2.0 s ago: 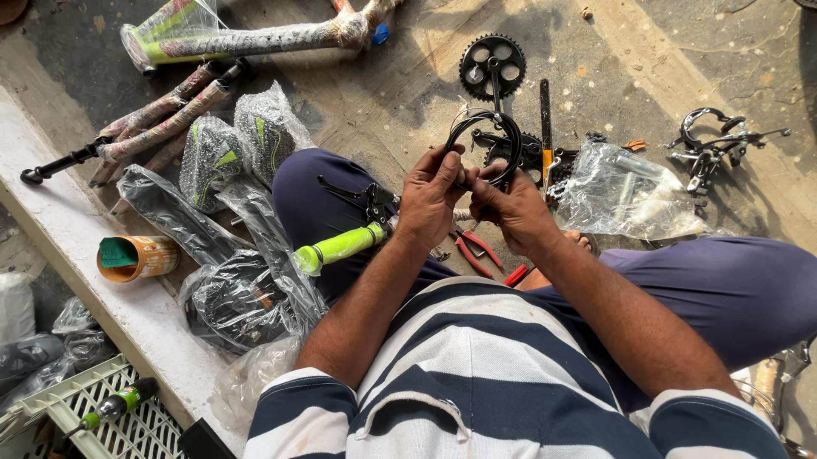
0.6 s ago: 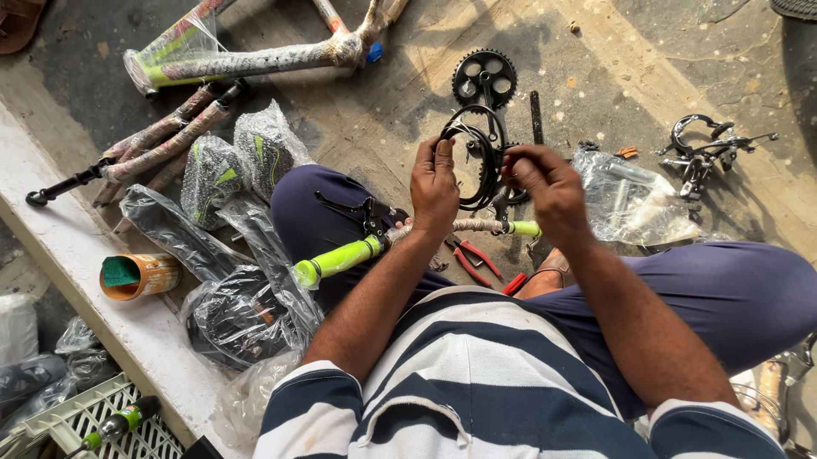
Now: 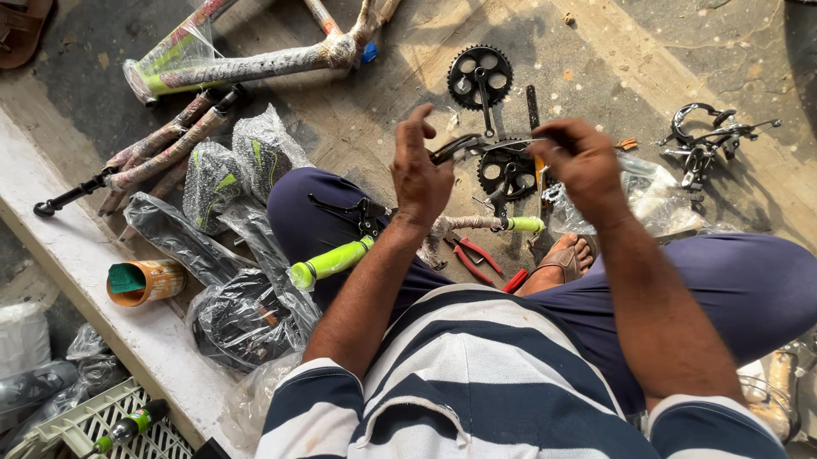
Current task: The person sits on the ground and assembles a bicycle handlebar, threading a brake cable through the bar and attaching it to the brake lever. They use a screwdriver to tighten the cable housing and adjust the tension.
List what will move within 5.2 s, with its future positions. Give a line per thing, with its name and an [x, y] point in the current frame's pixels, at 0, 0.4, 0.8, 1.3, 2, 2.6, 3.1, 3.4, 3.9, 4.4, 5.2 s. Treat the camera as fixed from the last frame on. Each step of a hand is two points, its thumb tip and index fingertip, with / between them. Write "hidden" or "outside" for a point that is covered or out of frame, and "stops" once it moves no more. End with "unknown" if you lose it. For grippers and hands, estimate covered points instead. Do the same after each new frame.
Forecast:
short black cable housing: [492, 142] [556, 118] [562, 128] [661, 28] [802, 33] [758, 31] [516, 161] [496, 136] [414, 114] [383, 153] [371, 159]
long black brake cable: [460, 144] [465, 118] [486, 126] [487, 105] [464, 74] stops
thin silver inner brake wire: hidden hidden hidden hidden hidden hidden hidden hidden [645, 79] [544, 145] [527, 233]
left hand: [447, 149]/[431, 109] [435, 117]/[447, 97] [421, 88]/[463, 47] [443, 60]/[483, 41] [345, 111]/[329, 92] [375, 30]/[369, 28] [475, 145]/[482, 140] [452, 123]/[460, 118] [460, 110]/[462, 109] [482, 152]/[481, 149] [409, 155]/[397, 146]
right hand: [534, 148]/[537, 141] [659, 81]/[647, 87] [602, 140]/[599, 126] [725, 72]/[726, 78] [789, 85]/[791, 84] [754, 74]/[753, 71] [553, 194]/[540, 174] [567, 171]/[563, 150] [807, 97]/[790, 86] [588, 145]/[574, 128] [485, 223]/[474, 201]

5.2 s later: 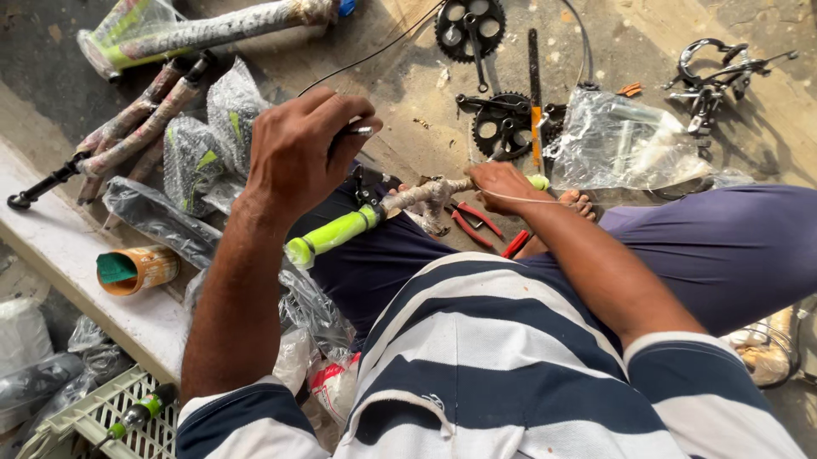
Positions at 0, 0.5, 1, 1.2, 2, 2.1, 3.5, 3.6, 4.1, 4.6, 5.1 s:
handlebar with neon green grips: [437, 190] [455, 121] [518, 78] [516, 92] [488, 62] [485, 61] [486, 57] [494, 52] outside outside outside
short black cable housing: [338, 131] [304, 134] outside outside outside outside [421, 69] [425, 68] [449, 33] [444, 25] [442, 34]
thin silver inner brake wire: [523, 199] [540, 133] [708, 155] [702, 161] [702, 242] [680, 233] [633, 192] [612, 155] [523, 105] [518, 86] [569, 10]
left hand: [379, 124]/[366, 115] [344, 115]/[327, 105] outside [608, 1]/outside [584, 29]/outside [574, 26]/outside [594, 11]/outside outside outside outside outside
right hand: [479, 192]/[467, 169] [529, 87]/[518, 79] [541, 59]/[536, 24] [527, 84]/[516, 65] [722, 275]/[744, 246] [682, 265]/[717, 236] [540, 149]/[553, 128] [521, 132]/[536, 87] [515, 142]/[518, 122] [507, 138]/[500, 137] outside

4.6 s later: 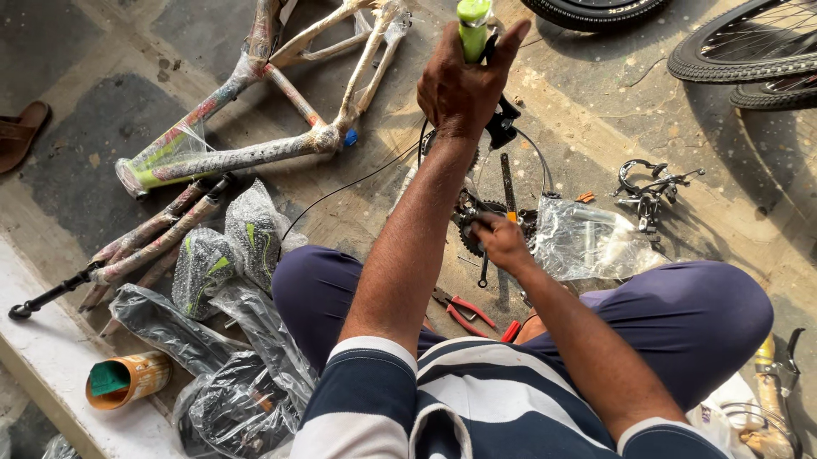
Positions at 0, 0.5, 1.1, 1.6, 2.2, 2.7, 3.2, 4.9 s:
handlebar with neon green grips: [470, 115] [470, 117] [470, 119] [471, 121] [472, 123] [472, 123] [471, 124] [446, 143]
short black cable housing: [423, 138] [421, 143] [420, 144] [421, 146] [421, 148] [422, 148] [423, 145] [392, 177]
thin silver inner brake wire: [480, 185] [507, 130] [483, 161] [484, 164] [484, 166] [483, 165] [484, 166] [478, 188]
left hand: [523, 37]/[482, 43] [518, 39]/[479, 43] [520, 38]/[479, 46] [524, 40]/[481, 47] [522, 42]/[481, 43] [523, 42]/[481, 46] [521, 45]/[483, 43] [476, 57]/[447, 23]
right hand: [474, 224]/[469, 224] [547, 109]/[558, 87] [504, 134]/[523, 128] [493, 132]/[511, 133] [489, 136]/[515, 121] [500, 127]/[512, 128] [496, 129]/[511, 127] [486, 195]/[492, 202]

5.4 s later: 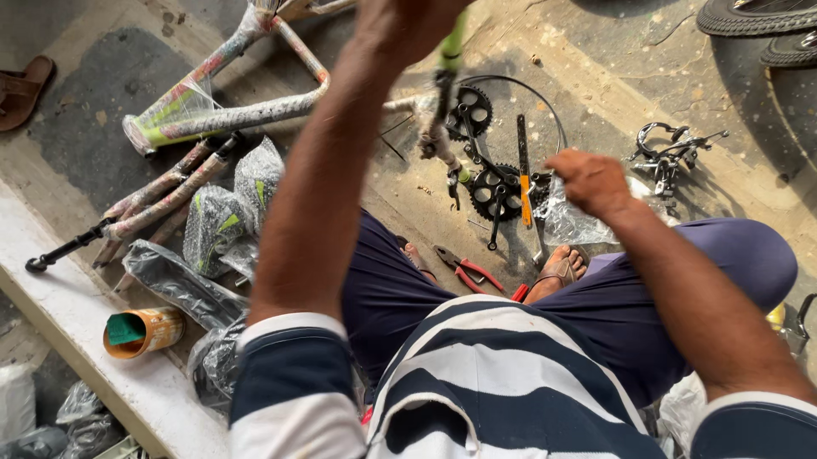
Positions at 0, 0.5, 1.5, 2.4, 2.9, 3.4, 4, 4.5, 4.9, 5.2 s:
handlebar with neon green grips: [433, 162] [398, 224] [432, 245] stops
short black cable housing: hidden hidden [251, 249] [412, 180] [414, 182] [416, 179] [475, 197] [571, 127] [577, 160] [593, 147]
thin silver inner brake wire: [511, 172] [544, 165] [520, 206] [601, 307] [601, 312] [597, 306] [534, 260] [484, 169] [449, 218] [446, 220]
right hand: [574, 165]/[556, 173] [722, 101]/[729, 94] [621, 153]/[622, 158] [615, 235]/[604, 197] [611, 242]/[597, 204] [605, 214]/[597, 191] [527, 202]/[517, 160] [595, 133]/[578, 124] [557, 154]/[532, 161] [539, 163]/[515, 167]

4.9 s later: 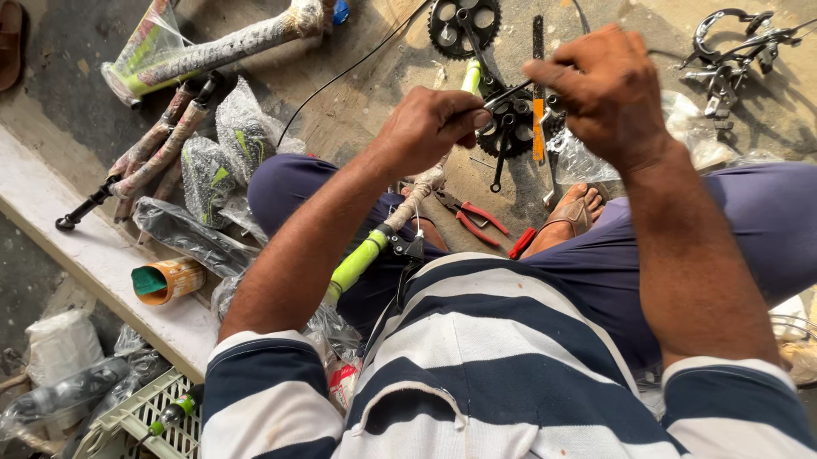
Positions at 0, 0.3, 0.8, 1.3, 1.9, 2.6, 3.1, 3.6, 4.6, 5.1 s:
short black cable housing: [600, 61] [627, 37] [520, 92] [475, 153] [494, 115] [480, 204] [447, 193] [433, 196] [447, 210] [436, 206]
thin silver inner brake wire: [447, 150] [448, 151] [442, 197] [504, 136] [607, 35] [445, 130] [351, 185] hidden hidden hidden
left hand: [483, 117]/[482, 118] [471, 132]/[469, 139] [442, 155]/[444, 146] [445, 129]/[443, 124] [489, 130]/[495, 121] [458, 204]/[451, 196] [427, 182]/[443, 165] [436, 166]/[436, 160] [437, 191]/[450, 185] [438, 185]/[440, 181]
right hand: [574, 55]/[542, 69] [555, 69]/[525, 78] [485, 150]/[465, 161] [460, 198]/[438, 203] [469, 186]/[467, 174] [496, 157]/[496, 136] [448, 194]/[453, 184] [445, 185]/[448, 173] [464, 175]/[465, 175] [455, 192]/[452, 197]

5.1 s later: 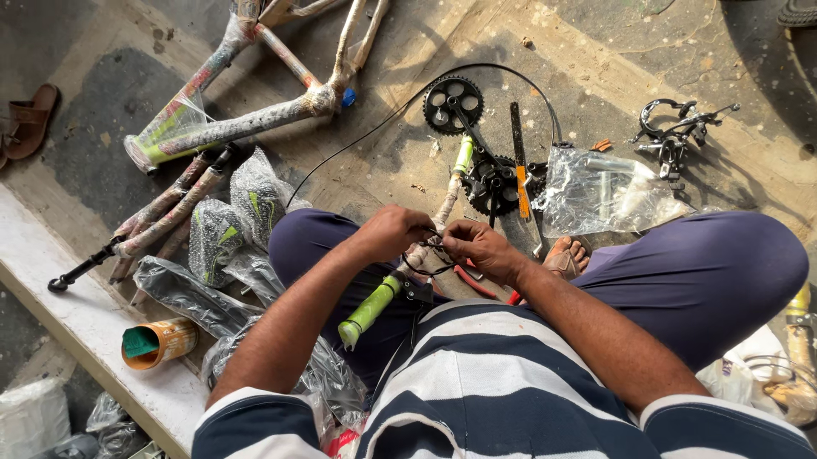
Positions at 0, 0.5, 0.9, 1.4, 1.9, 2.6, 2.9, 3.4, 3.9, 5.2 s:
handlebar with neon green grips: [429, 235] [429, 235] [429, 235] [429, 230] [448, 189] [446, 178] [425, 221] [438, 233] [437, 233] [439, 241]
short black cable housing: [428, 255] [432, 256] [430, 243] [437, 248] [461, 206] [501, 235] [483, 228] [486, 252] stops
left hand: [429, 234]/[431, 231] [441, 229]/[442, 228] [418, 217]/[417, 204] [429, 251]/[415, 231] [436, 217]/[430, 193] [310, 175]/[260, 128] [309, 274]/[295, 261] [340, 348]/[328, 321] [336, 326]/[329, 313] [314, 333]/[308, 321]
right hand: [445, 241]/[442, 245] [455, 224]/[445, 230] [450, 236]/[448, 233] [455, 235]/[455, 231] [472, 172]/[451, 187] [458, 186]/[443, 180] [415, 235]/[399, 235] [520, 178]/[530, 163] [528, 196]/[531, 177] [536, 172]/[532, 171]

